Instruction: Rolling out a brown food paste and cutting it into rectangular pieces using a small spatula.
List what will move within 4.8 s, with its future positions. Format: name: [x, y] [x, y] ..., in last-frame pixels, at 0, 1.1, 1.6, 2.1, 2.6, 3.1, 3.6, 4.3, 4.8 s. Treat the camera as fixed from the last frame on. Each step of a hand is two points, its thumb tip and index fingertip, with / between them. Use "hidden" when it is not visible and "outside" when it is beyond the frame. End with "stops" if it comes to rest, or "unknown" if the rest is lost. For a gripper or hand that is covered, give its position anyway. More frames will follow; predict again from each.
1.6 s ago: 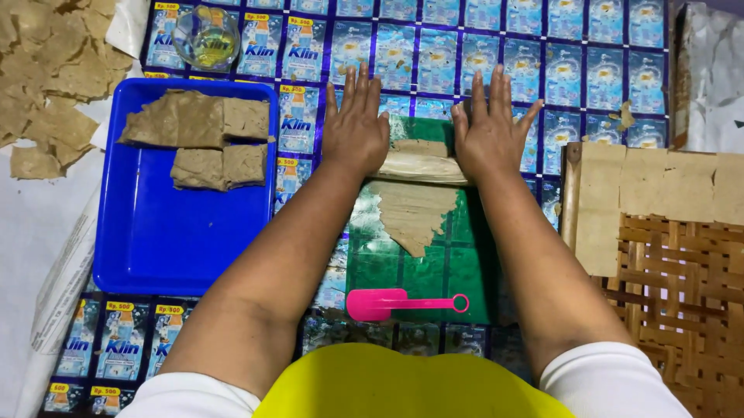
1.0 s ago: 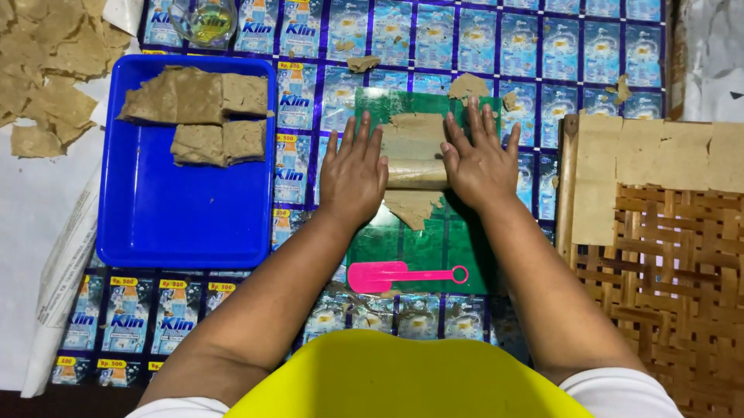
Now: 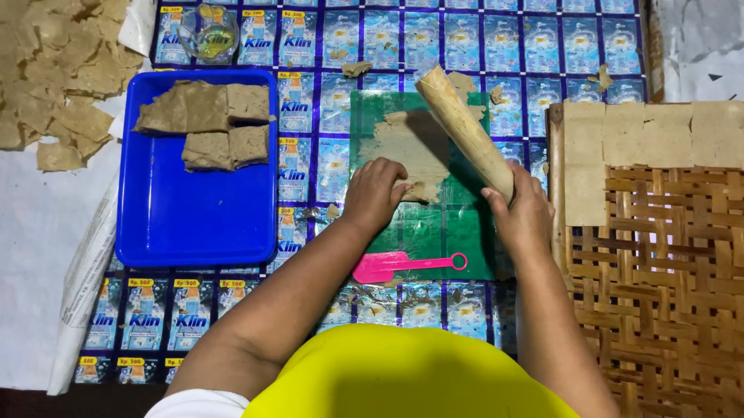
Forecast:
wooden rolling pin: [471, 137] [419, 166] [420, 189] [414, 154] [410, 154] [402, 176] [387, 203] [398, 202] [393, 165]
left hand: [408, 189]/[403, 177] [411, 113]/[406, 78] [400, 184]/[392, 150] [386, 116]/[378, 84] [373, 131]/[368, 95] [372, 177]/[368, 149] [366, 177]/[362, 149] [379, 184]/[368, 155] [363, 132]/[355, 106]
right hand: [484, 192]/[509, 166] [465, 144]/[480, 115] [445, 191]/[463, 152] [445, 120]/[457, 93] [439, 122]/[444, 96] [422, 187]/[441, 142] [395, 227]/[420, 189] [417, 220]/[429, 182] [422, 130]/[432, 107]

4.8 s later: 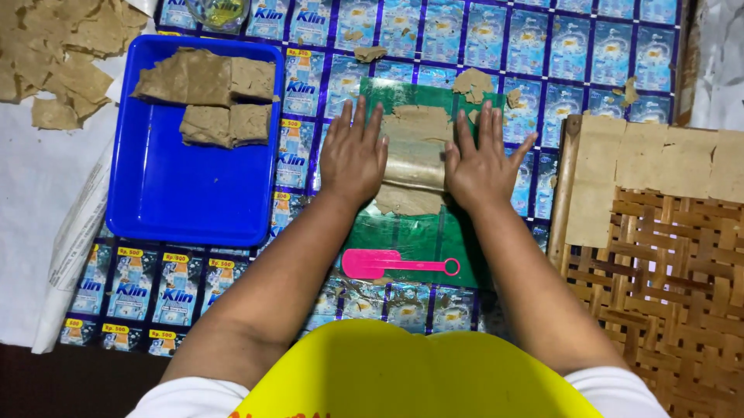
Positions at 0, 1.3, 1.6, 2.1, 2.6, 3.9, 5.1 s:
wooden rolling pin: [414, 174] [402, 210] [412, 184] [405, 239] [413, 185] [415, 185] [412, 251]
left hand: [386, 138]/[379, 106] [372, 222]/[369, 186] [389, 168]/[378, 143] [364, 262]/[370, 226] [391, 148]/[380, 116] [377, 140]/[368, 108] [387, 254]/[379, 216]
right hand: [450, 141]/[462, 114] [429, 225]/[458, 188] [440, 169]/[469, 138] [448, 257]/[455, 223] [451, 157]/[468, 129] [455, 143]/[472, 124] [445, 251]/[477, 215]

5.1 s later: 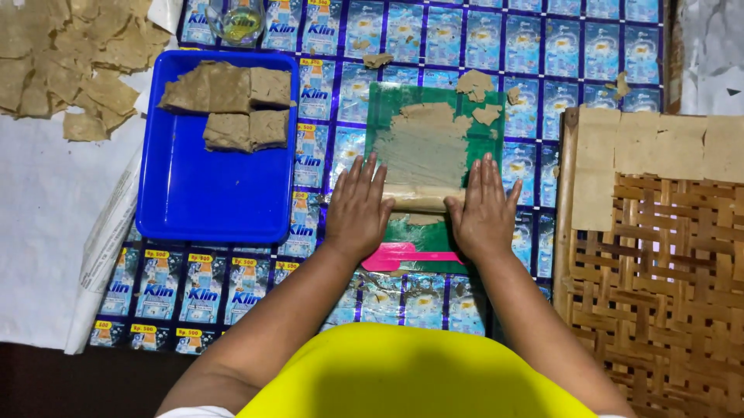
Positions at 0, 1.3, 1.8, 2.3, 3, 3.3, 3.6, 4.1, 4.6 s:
wooden rolling pin: [416, 199] [417, 170] [421, 205] [421, 150] [422, 157] [419, 166] [425, 174] [423, 193] [424, 182]
left hand: [394, 199]/[385, 167] [387, 150]/[381, 122] [389, 226]/[384, 188] [394, 104]/[383, 71] [392, 134]/[386, 104] [391, 152]/[384, 144] [389, 145]/[386, 117] [394, 191]/[391, 162] [392, 164]/[387, 134]
right hand: [447, 198]/[476, 163] [443, 147]/[460, 121] [443, 220]/[468, 183] [458, 114]/[472, 82] [452, 139]/[471, 107] [454, 157]/[470, 138] [460, 139]/[470, 119] [459, 187]/[479, 159] [459, 167]/[481, 138]

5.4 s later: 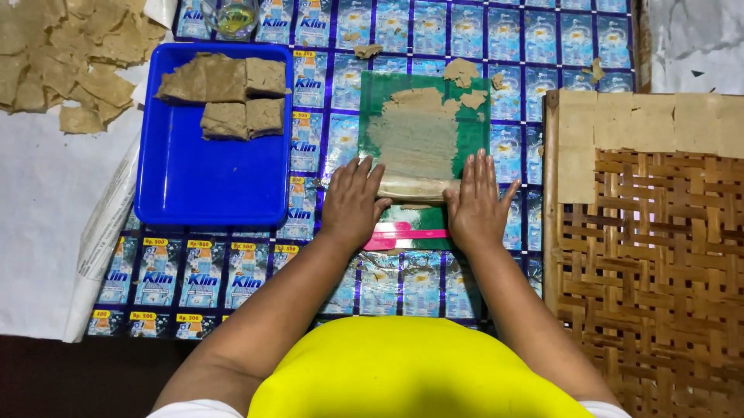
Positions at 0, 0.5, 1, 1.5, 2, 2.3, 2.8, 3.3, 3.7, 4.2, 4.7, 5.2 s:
wooden rolling pin: [409, 189] [412, 182] [410, 139] [409, 171] [364, 145] [326, 138] [325, 137] [327, 136] [327, 135] [329, 138] stops
pink plastic spatula: [406, 235] [406, 235] [406, 235] [406, 235] [383, 265] [388, 269] [513, 138] [496, 123] [469, 120] [430, 122] [496, 179] [490, 199]
left hand: [391, 203]/[381, 165] [390, 185]/[376, 149] [385, 79]/[368, 46] [399, 165]/[385, 132] [351, 187]/[325, 163] [329, 182]/[303, 160] [331, 195]/[324, 162] [333, 193]/[326, 163] stops
right hand: [447, 189]/[470, 157] [434, 182]/[456, 152] [440, 82]/[459, 55] [431, 156]/[442, 125] [394, 268]/[393, 255] [408, 266]/[399, 256] [510, 135]/[513, 137] [492, 125]/[494, 130] [470, 124]/[470, 126] [429, 128]/[430, 128] [494, 181]/[497, 179] [488, 194]/[489, 196]

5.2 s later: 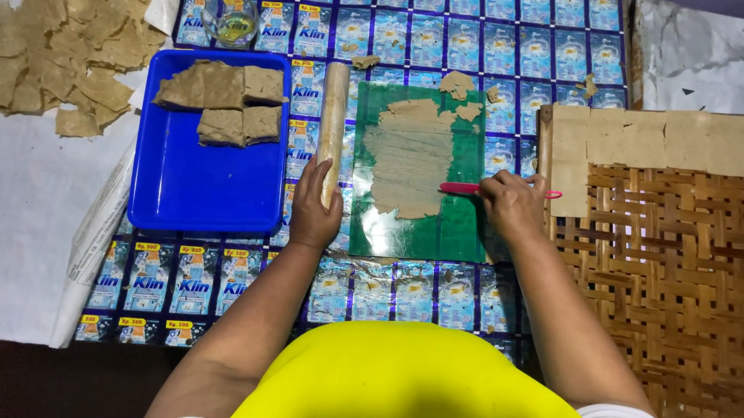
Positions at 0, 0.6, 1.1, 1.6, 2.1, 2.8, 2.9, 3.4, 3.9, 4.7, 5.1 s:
pink plastic spatula: [488, 190] [435, 187] [466, 211] [443, 234] [446, 213] [449, 165] [449, 165] [414, 225] [411, 228] [416, 174] [441, 149]
right hand: [484, 193]/[485, 195] [430, 193]/[431, 192] [459, 212]/[473, 214] [439, 239]/[452, 233] [443, 212]/[457, 204] [446, 161]/[457, 156] [446, 163]/[457, 158] [410, 229]/[425, 223] [407, 227]/[423, 218] [415, 171]/[426, 165] [442, 158]/[449, 151]

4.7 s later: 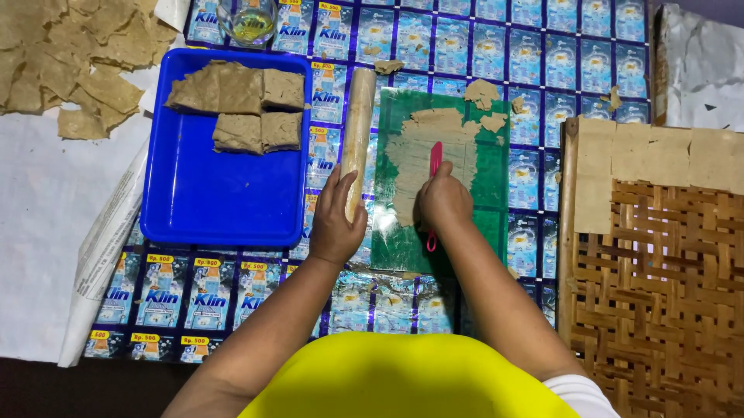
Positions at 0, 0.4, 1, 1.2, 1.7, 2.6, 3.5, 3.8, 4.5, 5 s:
pink plastic spatula: [435, 183] [463, 160] [491, 232] [491, 203] [480, 141] [503, 205] [424, 243] [491, 195] [482, 156] [471, 167]
rectangular piece of brown paste: hidden hidden [445, 170] [445, 170] [445, 170] [445, 170] [445, 170] [445, 170] [445, 170] [456, 155]
large ragged paste trimming: hidden hidden hidden [436, 123] [440, 124] [487, 126] stops
small ragged paste trimming: hidden hidden hidden hidden hidden [426, 218] [423, 220] [421, 221] [455, 180] [455, 180]
left hand: [359, 204]/[356, 173] [358, 203]/[356, 173] [356, 201]/[354, 170] [356, 202]/[354, 172] [357, 203]/[355, 173] [353, 204]/[352, 174] [413, 231]/[415, 202] [395, 236]/[409, 213] [382, 209]/[392, 175] [409, 151]/[419, 156]
right hand: [433, 181]/[443, 175] [463, 169]/[469, 162] [488, 240]/[483, 220] [488, 209]/[483, 190] [486, 136]/[474, 138] [501, 213]/[506, 215] [419, 260]/[416, 252] [497, 204]/[495, 202] [485, 160]/[487, 161] [473, 170]/[472, 174]

